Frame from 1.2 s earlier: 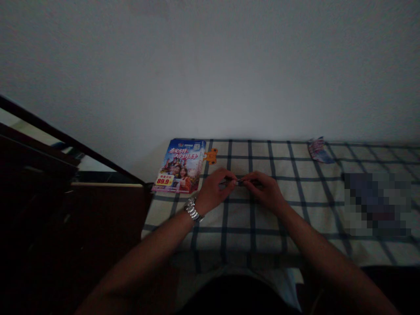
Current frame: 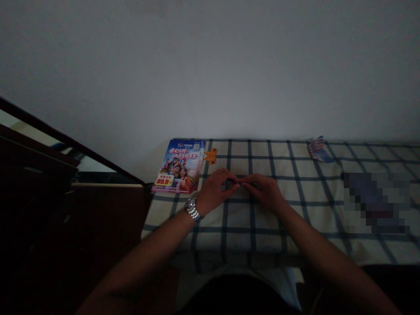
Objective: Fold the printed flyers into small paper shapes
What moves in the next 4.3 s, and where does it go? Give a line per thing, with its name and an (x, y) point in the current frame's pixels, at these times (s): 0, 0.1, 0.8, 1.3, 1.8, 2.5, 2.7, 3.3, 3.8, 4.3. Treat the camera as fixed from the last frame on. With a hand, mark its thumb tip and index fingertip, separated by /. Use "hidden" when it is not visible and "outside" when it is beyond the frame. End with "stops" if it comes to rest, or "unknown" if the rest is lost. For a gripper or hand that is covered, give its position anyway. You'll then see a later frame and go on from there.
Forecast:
right hand: (243, 185)/(240, 183) (243, 186)/(240, 184) (246, 184)/(241, 182) (244, 185)/(240, 181) (245, 184)/(242, 183) (246, 184)/(242, 182) (246, 182)/(246, 168) (242, 185)/(241, 177) stops

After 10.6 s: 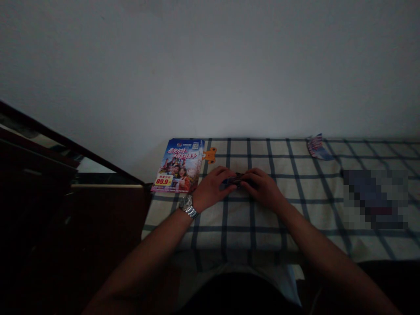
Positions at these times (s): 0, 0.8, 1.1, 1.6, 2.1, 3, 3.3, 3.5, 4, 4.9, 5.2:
folded flyer paper boat with pink lettering: (318, 147) (318, 147) (318, 147) (318, 147) (318, 147) (287, 148) (263, 156) (257, 159) (249, 164) (242, 174) (241, 174)
left hand: (236, 187)/(237, 178) (236, 189)/(236, 178) (235, 189)/(236, 174) (234, 188)/(235, 173) (233, 189)/(234, 174) (231, 185)/(233, 175) (228, 182)/(230, 174) (227, 181)/(228, 175) (227, 179)/(227, 176) (227, 180)/(225, 164) (228, 180)/(230, 166)
right hand: (242, 184)/(240, 181) (248, 175)/(248, 174) (251, 173)/(250, 170) (297, 158)/(300, 152) (312, 154)/(323, 149) (290, 157)/(293, 155) (270, 164)/(271, 161) (264, 167)/(266, 163) (259, 172)/(259, 166) (254, 179)/(250, 171) (254, 181)/(249, 172)

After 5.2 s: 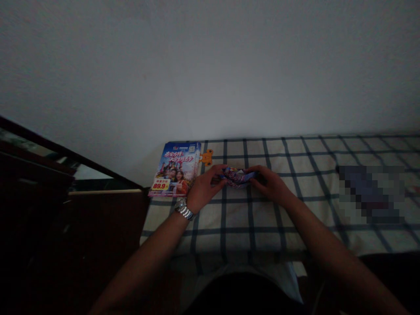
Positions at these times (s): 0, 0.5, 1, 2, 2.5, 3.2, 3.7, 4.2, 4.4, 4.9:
folded flyer paper boat with pink lettering: (238, 176) (238, 176) (238, 178) (236, 180) (236, 183) stops
left hand: (226, 182)/(227, 167) (226, 182)/(225, 173) (224, 178)/(224, 177) (224, 178)/(226, 176) (225, 177)/(226, 176) (235, 193)/(233, 176) (235, 192)/(235, 178) (232, 183)/(230, 182) (231, 183)/(231, 184) (232, 183)/(232, 179)
right hand: (252, 181)/(246, 172) (251, 181)/(246, 172) (250, 186)/(242, 174) (249, 186)/(241, 173) (246, 192)/(241, 173) (244, 193)/(242, 173) (244, 193)/(242, 178) stops

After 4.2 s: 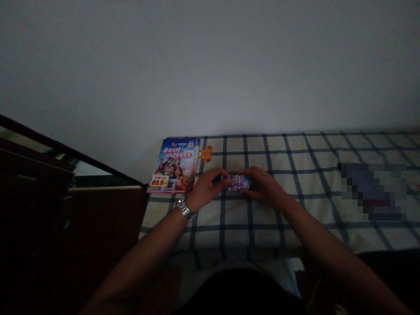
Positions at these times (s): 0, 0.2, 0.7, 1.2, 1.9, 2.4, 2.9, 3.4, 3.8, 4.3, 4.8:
folded flyer paper boat with pink lettering: (237, 182) (237, 182) (238, 180) (237, 179) (238, 177) (257, 156) (289, 143) (298, 144) stops
left hand: (231, 180)/(230, 179) (230, 180)/(230, 180) (231, 179)/(232, 175) (230, 179)/(232, 175) (229, 179)/(233, 173) (227, 177)/(229, 166) (227, 177)/(231, 173) (227, 178)/(231, 175) stops
right hand: (241, 192)/(239, 176) (241, 191)/(239, 178) (242, 189)/(240, 175) (246, 183)/(242, 175) (247, 183)/(242, 174) (265, 163)/(265, 156) (294, 152)/(296, 145) (304, 152)/(304, 147) (302, 152)/(305, 145) (279, 158)/(278, 148) (258, 177)/(251, 167)

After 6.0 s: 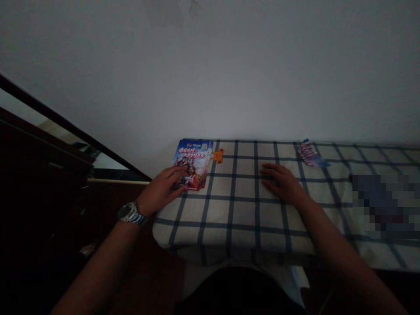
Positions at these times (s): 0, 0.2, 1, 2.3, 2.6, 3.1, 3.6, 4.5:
colorful printed flyer sheet: (190, 164) (190, 164) (190, 163) (241, 168) (241, 168) (241, 167) (242, 169) (246, 177)
left hand: (186, 187)/(190, 175) (187, 191)/(190, 180) (183, 178)/(185, 180) (246, 192)/(247, 182) (246, 196)/(247, 184) (239, 190)/(242, 178) (238, 182)/(238, 179) (238, 182)/(241, 171)
right hand: (265, 182)/(260, 173) (265, 182)/(260, 173) (265, 181)/(261, 173) (260, 194)/(256, 175) (259, 196)/(253, 183) (261, 187)/(254, 185) (259, 189)/(255, 183) (256, 184)/(255, 182)

